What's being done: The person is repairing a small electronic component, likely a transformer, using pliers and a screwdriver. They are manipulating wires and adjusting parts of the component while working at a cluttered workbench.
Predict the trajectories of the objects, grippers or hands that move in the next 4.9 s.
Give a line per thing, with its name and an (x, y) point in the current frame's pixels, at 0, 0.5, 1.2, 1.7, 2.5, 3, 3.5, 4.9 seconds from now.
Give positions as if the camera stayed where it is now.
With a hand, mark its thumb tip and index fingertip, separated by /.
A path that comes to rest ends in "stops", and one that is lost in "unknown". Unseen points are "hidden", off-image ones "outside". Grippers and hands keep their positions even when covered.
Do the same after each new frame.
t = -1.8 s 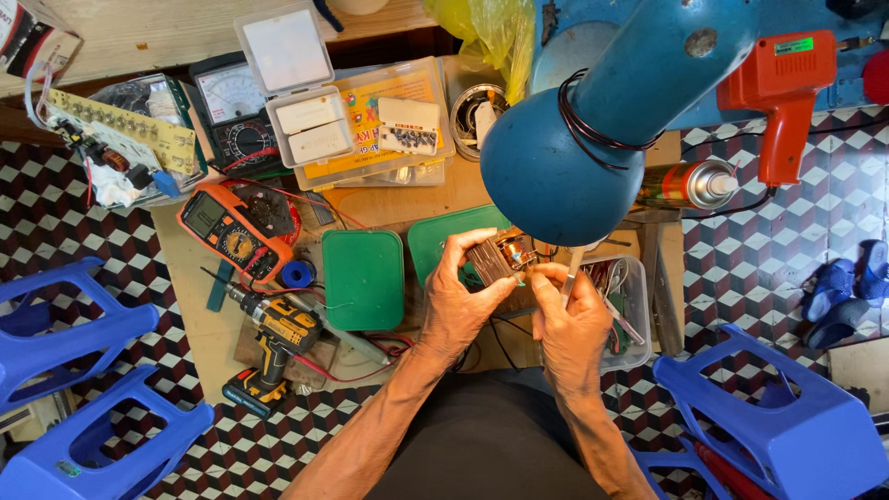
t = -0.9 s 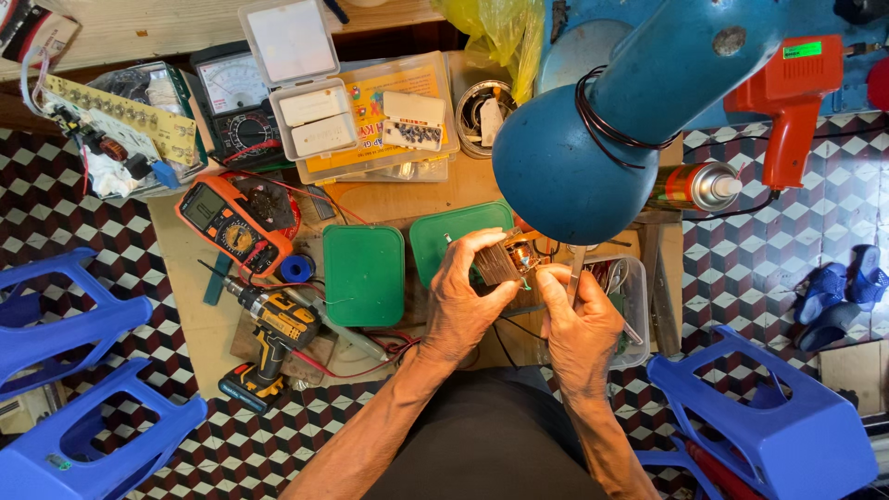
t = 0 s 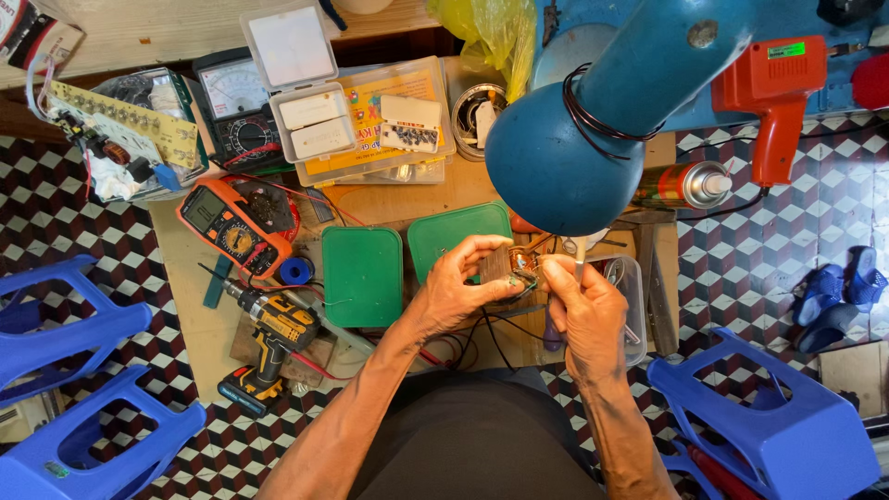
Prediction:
small copper-wound transformer: (507, 268) (506, 281) (507, 286) (507, 285) (503, 288) stops
long metal tweezers: (579, 267) (617, 272) (563, 292) (546, 280) (577, 277) (573, 267) (576, 271) (562, 287)
left hand: (515, 287)/(507, 244) (507, 268)/(517, 255) (507, 260)/(517, 270) (509, 261)/(517, 265) (502, 257)/(515, 273) (495, 246)/(512, 262) (494, 250)/(499, 270) (510, 253)/(508, 270)
right hand: (555, 267)/(546, 261) (595, 281)/(586, 281) (547, 279)/(553, 262) (538, 277)/(543, 264) (550, 273)/(547, 265) (548, 263)/(544, 246) (549, 266)/(536, 263) (541, 273)/(525, 269)

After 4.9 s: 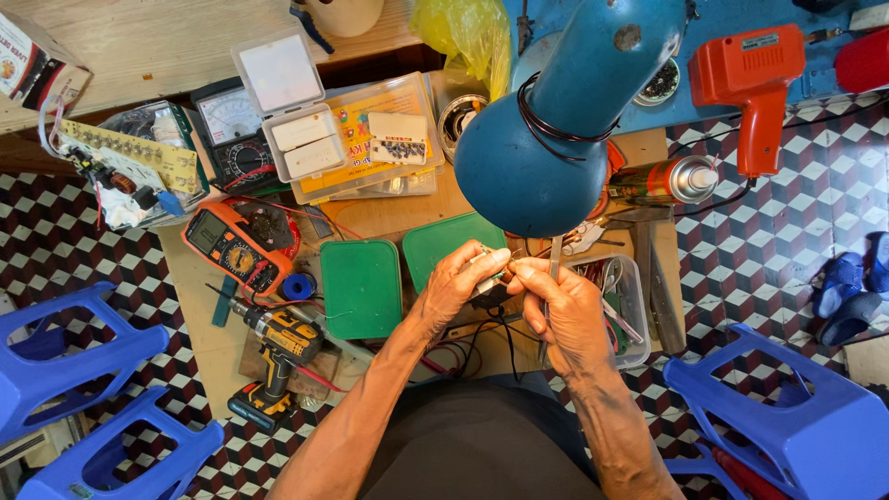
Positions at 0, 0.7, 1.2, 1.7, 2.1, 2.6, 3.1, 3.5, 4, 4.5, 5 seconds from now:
small copper-wound transformer: (490, 283) (489, 283) (490, 284) (491, 284) (492, 276) (488, 274) (510, 277) stops
long metal tweezers: (551, 285) (552, 284) (551, 284) (673, 297) (643, 280) (643, 287) (641, 320) (593, 320) (585, 307) (591, 305) (603, 296)
left hand: (498, 253)/(500, 271) (499, 255)/(503, 266) (497, 255)/(502, 268) (485, 268)/(495, 267) (502, 285)/(504, 258) (501, 282)/(494, 260) (516, 291)/(504, 246) (524, 300)/(500, 258) stops
right hand: (530, 271)/(515, 268) (529, 270)/(514, 270) (530, 272)/(515, 270) (706, 265)/(650, 284) (613, 278)/(627, 260) (608, 289)/(623, 267) (606, 306)/(618, 289) (560, 302)/(571, 284) (554, 296)/(561, 277) (557, 292)/(563, 272) (571, 286)/(576, 273)

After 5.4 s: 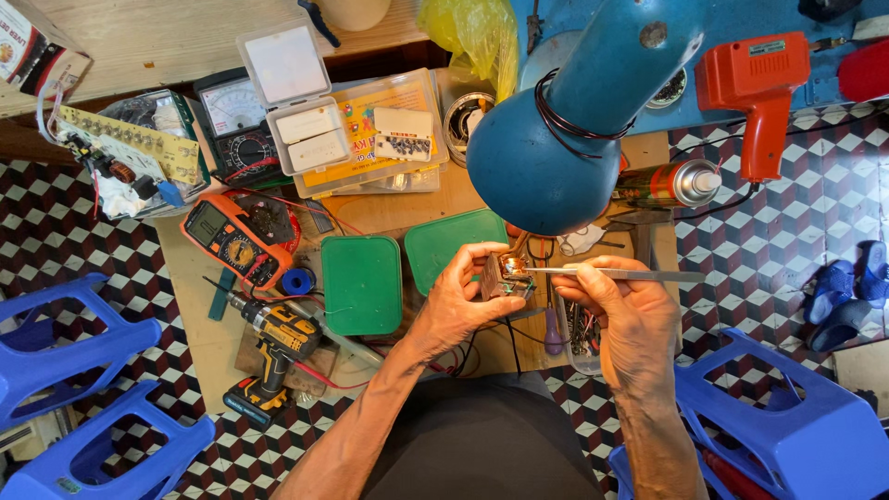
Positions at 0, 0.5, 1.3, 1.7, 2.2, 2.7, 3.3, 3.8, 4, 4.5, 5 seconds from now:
small copper-wound transformer: (507, 278) (507, 280) (490, 273) (488, 270) (493, 265) (494, 261) (497, 275) stops
long metal tweezers: (614, 274) (606, 275) (625, 278) (605, 280) (606, 275) (614, 288) (602, 292) (603, 295) (594, 286) (587, 277) (584, 275)
left hand: (519, 303)/(505, 248) (518, 304)/(506, 246) (498, 284)/(503, 261) (507, 293)/(513, 261) (505, 265)/(503, 248) (515, 289)/(504, 260) stops
right hand: (590, 271)/(586, 262) (590, 274)/(582, 266) (593, 279)/(604, 258) (564, 278)/(578, 262) (572, 275)/(584, 254) (574, 279)/(588, 262) (566, 284)/(579, 266) (560, 283)/(572, 266) (556, 278)/(567, 260) (553, 273)/(565, 256) (546, 269)/(554, 251)

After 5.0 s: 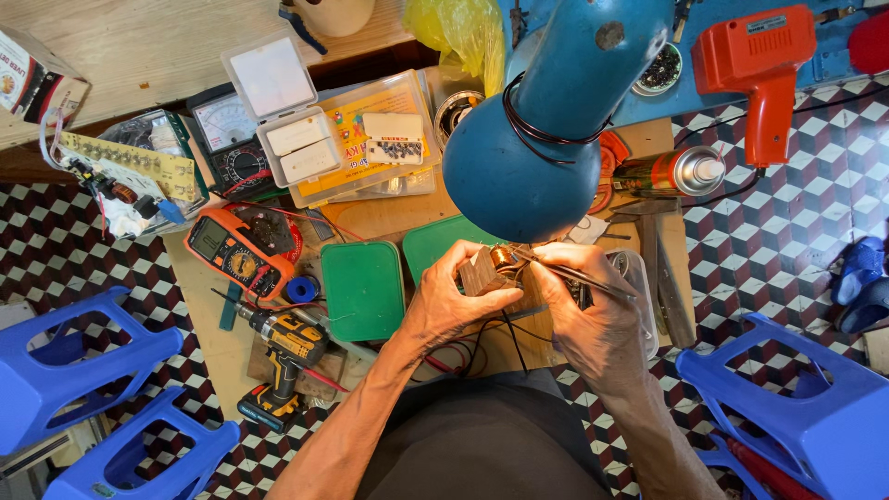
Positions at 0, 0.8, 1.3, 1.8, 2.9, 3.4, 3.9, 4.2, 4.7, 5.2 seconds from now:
long metal tweezers: (576, 276) (570, 279) (565, 279) (565, 281) (571, 275) (582, 286) (583, 289) (582, 290) (579, 299) (563, 300)
right hand: (538, 271)/(545, 253) (534, 278)/(542, 258) (536, 280)/(540, 264) (534, 283)/(538, 269) (533, 276)/(540, 256) (531, 275)/(539, 257) (528, 279)/(535, 260) (527, 279)/(533, 260) (527, 282)/(537, 265) (528, 290)/(539, 277)

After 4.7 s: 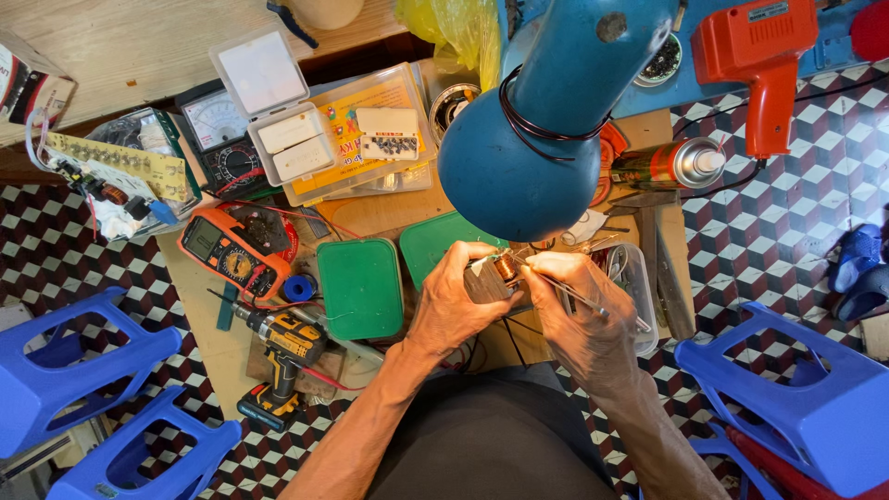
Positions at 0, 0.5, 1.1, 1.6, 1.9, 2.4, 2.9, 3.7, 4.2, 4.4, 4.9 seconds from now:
long metal tweezers: (581, 297) (565, 299) (560, 301) (561, 299) (562, 297) (564, 295) stops

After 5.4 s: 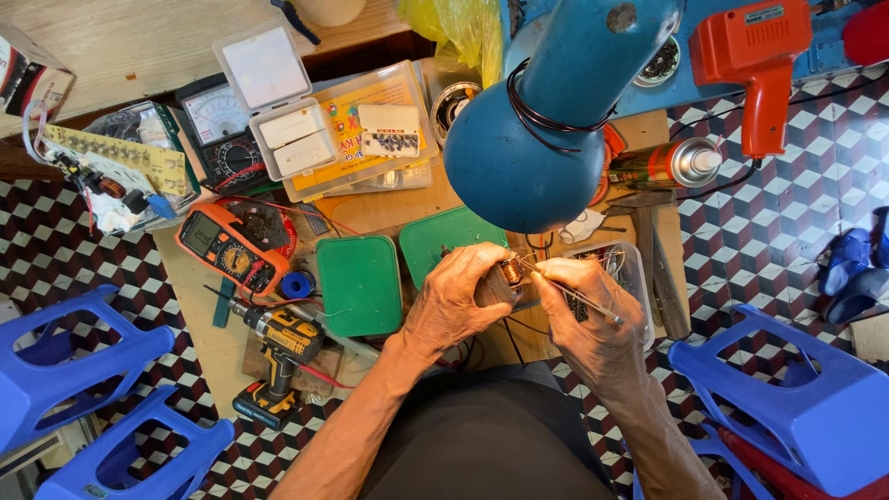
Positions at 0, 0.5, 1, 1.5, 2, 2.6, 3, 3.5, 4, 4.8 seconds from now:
long metal tweezers: (571, 292) (570, 292) (583, 288) (570, 285) (569, 280) (580, 276) (576, 278) (580, 274) (580, 280) (575, 281)

